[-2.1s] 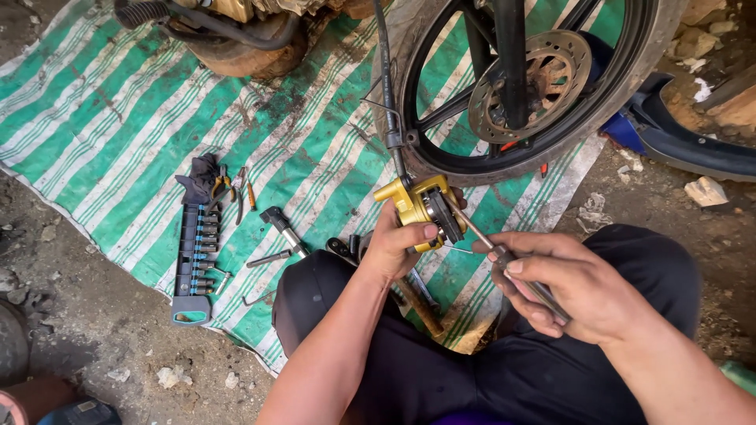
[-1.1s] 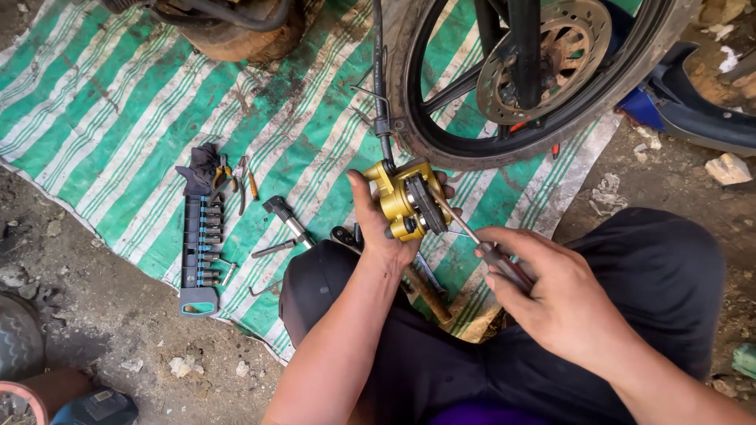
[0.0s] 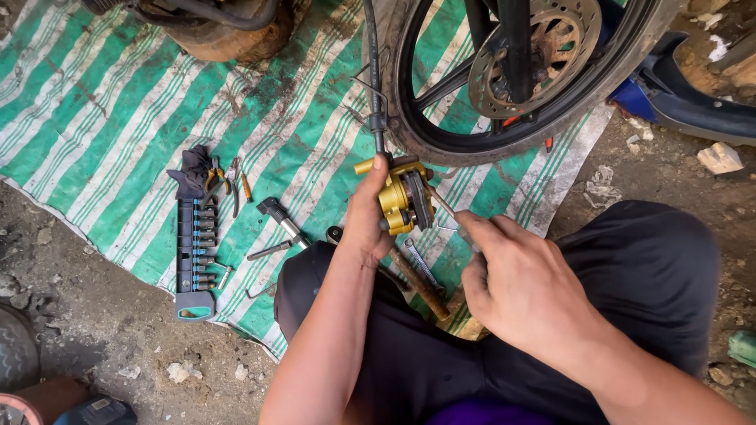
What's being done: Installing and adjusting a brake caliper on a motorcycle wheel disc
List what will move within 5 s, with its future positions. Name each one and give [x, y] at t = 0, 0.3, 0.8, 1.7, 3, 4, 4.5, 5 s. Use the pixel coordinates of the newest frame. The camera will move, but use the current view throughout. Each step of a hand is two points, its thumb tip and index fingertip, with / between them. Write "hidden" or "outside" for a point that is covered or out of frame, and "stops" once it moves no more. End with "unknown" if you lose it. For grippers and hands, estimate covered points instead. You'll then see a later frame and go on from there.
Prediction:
gold brake caliper with hose: [403, 197] [401, 200] [400, 201] [385, 194] [362, 194] [364, 189] stops
screwdriver with dark red handle: [465, 228] [467, 230] [451, 235] [435, 235] [439, 257] [431, 232] [424, 232] [423, 234]
left hand: [376, 158]/[413, 162] [357, 156]/[414, 167] [380, 171]/[405, 165] [355, 166]/[389, 159] [317, 167]/[366, 150] [329, 173]/[361, 145] stops
right hand: [482, 265]/[464, 217] [486, 263]/[469, 219] [458, 264]/[448, 220] [440, 260]/[429, 223] [455, 299]/[434, 250] [438, 250]/[422, 226] [431, 255]/[418, 226] [428, 259]/[417, 227]

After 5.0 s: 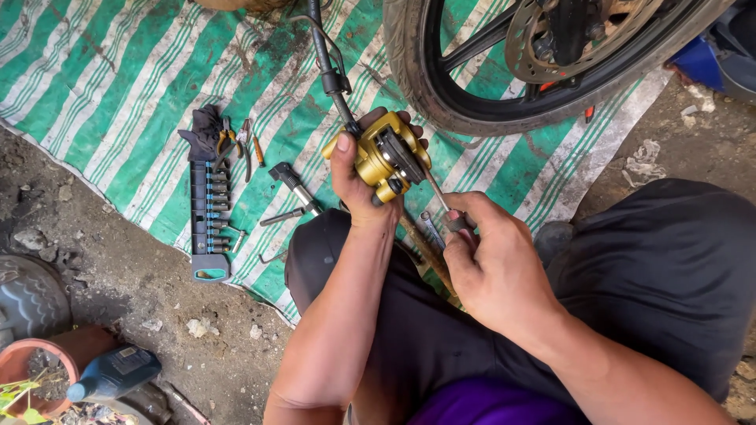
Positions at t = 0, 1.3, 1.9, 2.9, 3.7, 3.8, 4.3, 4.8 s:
gold brake caliper with hose: [386, 157] [395, 170] [399, 165] [365, 191] [447, 199] [437, 196] stops
screwdriver with dark red handle: [450, 214] [453, 213] [449, 209] [440, 174] stops
left hand: [344, 140]/[382, 111] [364, 150]/[395, 126] [365, 142]/[396, 122] [323, 142]/[369, 155] [406, 127]/[434, 152] [397, 128]/[426, 153] [397, 124]/[424, 151] [398, 124]/[430, 147]
right hand: [457, 243]/[446, 207] [460, 242]/[447, 208] [459, 239]/[446, 201] [481, 255]/[480, 239] [463, 260]/[453, 150] [458, 255]/[450, 150] [453, 247]/[454, 150] [455, 241]/[447, 152]

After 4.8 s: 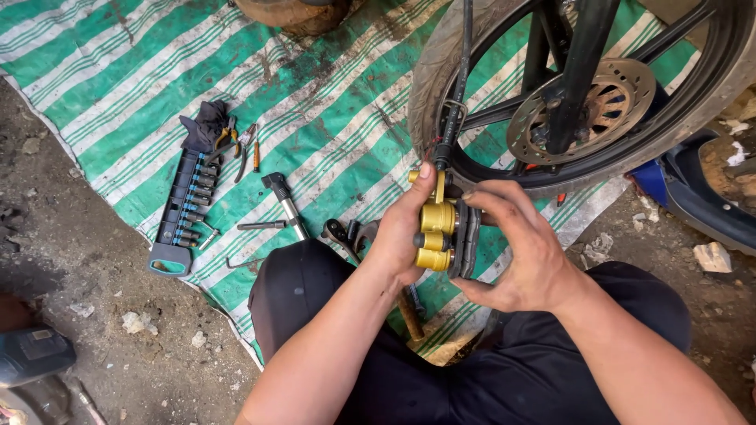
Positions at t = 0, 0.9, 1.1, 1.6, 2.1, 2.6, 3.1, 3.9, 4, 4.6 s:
gold brake caliper with hose: [445, 233] [448, 229] [444, 233] [460, 239] [460, 184] [464, 153] [473, 152] [484, 146] [483, 147] [459, 222]
left hand: [427, 162]/[444, 189] [436, 173]/[439, 189] [441, 191]/[438, 194] [451, 225]/[462, 213] [486, 176]/[457, 162] [488, 153]/[445, 133] [500, 154]/[453, 134] [500, 168]/[474, 141] [504, 171]/[478, 140] [472, 216]/[457, 206]
right hand: [454, 278]/[468, 197] [464, 275]/[471, 196] [460, 281]/[476, 203] [471, 282]/[485, 211] [558, 250]/[563, 191] [564, 233]/[559, 193] [549, 231]/[544, 197] [554, 235]/[551, 210] [553, 234]/[551, 208] [555, 195]/[575, 166]

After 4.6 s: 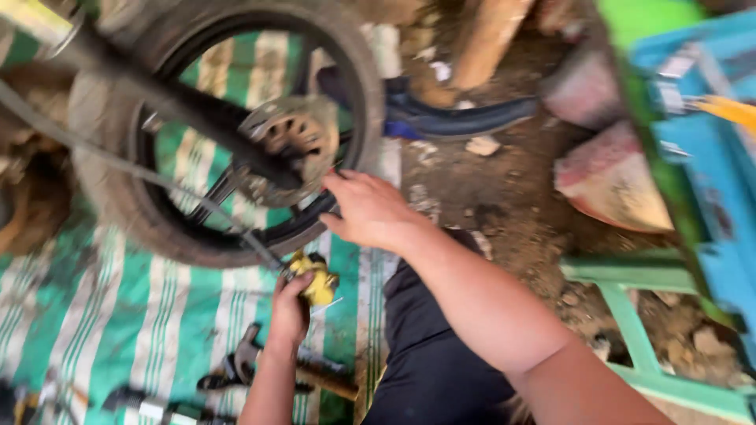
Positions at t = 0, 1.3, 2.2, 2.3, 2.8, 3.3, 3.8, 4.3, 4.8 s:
gold brake caliper with hose: [312, 279] [344, 249] [342, 258] [347, 260] [343, 266] [300, 317] [266, 349] [279, 341] [284, 342]
dark metal caliper bracket with pins: hidden outside outside outside outside [619, 243] [312, 338] [307, 328] [302, 337]
left hand: [312, 269]/[303, 263] [306, 232]/[352, 206] [304, 238]/[351, 222] [308, 239]/[355, 222] [301, 249]/[346, 221] [209, 310]/[301, 269] [189, 357]/[265, 303] [205, 349]/[274, 302] [218, 344]/[277, 303]
right hand: [330, 222]/[330, 183] outside outside outside outside [562, 79]/[556, 78] [309, 285]/[307, 281] [303, 284]/[303, 284] [301, 299]/[302, 297]

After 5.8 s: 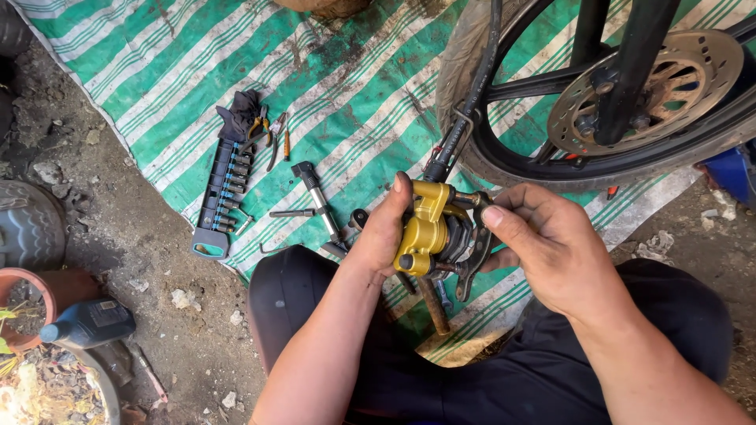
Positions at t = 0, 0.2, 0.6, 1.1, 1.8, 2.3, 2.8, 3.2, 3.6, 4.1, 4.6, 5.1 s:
gold brake caliper with hose: [430, 229] [431, 227] [428, 221] [423, 218] [434, 219] [440, 224] [443, 225] [443, 225] [441, 224] [442, 223] [446, 228] [451, 233]
dark metal caliper bracket with pins: [477, 246] [476, 246] [469, 235] [456, 235] [470, 233] [479, 238] [480, 238] [477, 240] [475, 237] [472, 237] [470, 241] [472, 244]
left hand: [395, 177]/[440, 195] [396, 176]/[442, 192] [401, 180]/[439, 184] [392, 171]/[432, 180] [406, 166]/[446, 182] [426, 176]/[451, 207] [429, 174]/[459, 203] [427, 173]/[458, 204] [422, 170]/[460, 197] [421, 169]/[462, 192] [428, 172]/[465, 209] [437, 179]/[467, 221]
right hand: [492, 215]/[486, 215] [492, 213]/[486, 214] [479, 238]/[483, 206] [467, 278]/[475, 205] [453, 295]/[483, 181] [460, 300]/[488, 187] [461, 302]/[486, 188] [456, 304]/[482, 189] [447, 311]/[480, 183] [442, 308]/[482, 183] [438, 310]/[480, 180] [438, 317]/[476, 182]

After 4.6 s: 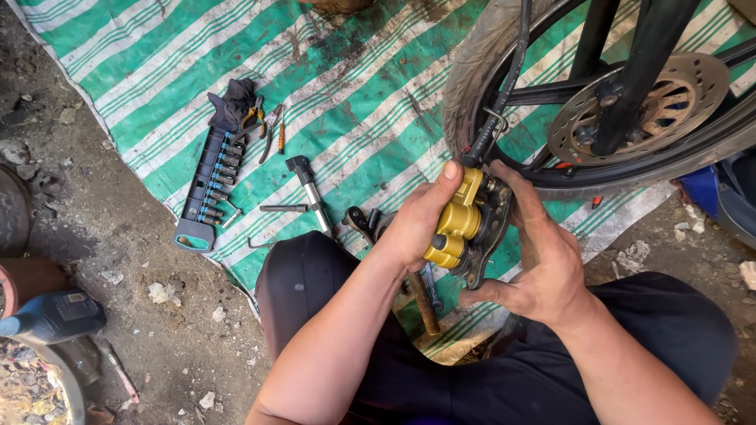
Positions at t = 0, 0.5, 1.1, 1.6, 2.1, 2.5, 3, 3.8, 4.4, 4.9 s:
gold brake caliper with hose: [459, 220] [464, 225] [468, 224] [464, 221] [469, 214] [484, 216] [494, 217] [463, 229] [458, 235] [447, 232]
dark metal caliper bracket with pins: [493, 231] [494, 235] [491, 233] [491, 233] [496, 225] [501, 229] [505, 229] [490, 245] [470, 248] [467, 247]
left hand: [447, 163]/[477, 202] [455, 171]/[478, 215] [461, 173]/[479, 207] [453, 167]/[489, 198] [457, 173]/[456, 194] [469, 263]/[487, 240] [475, 261]/[493, 238] [446, 204]/[462, 195] [455, 188]/[470, 208] [454, 187]/[460, 198]
right hand: [458, 299]/[505, 172] [457, 306]/[500, 174] [458, 304]/[497, 170] [474, 296]/[497, 177] [480, 289]/[502, 170] [484, 293]/[503, 172] [484, 293]/[512, 171] [466, 317]/[492, 182] [447, 312]/[474, 194] [451, 303]/[474, 191]

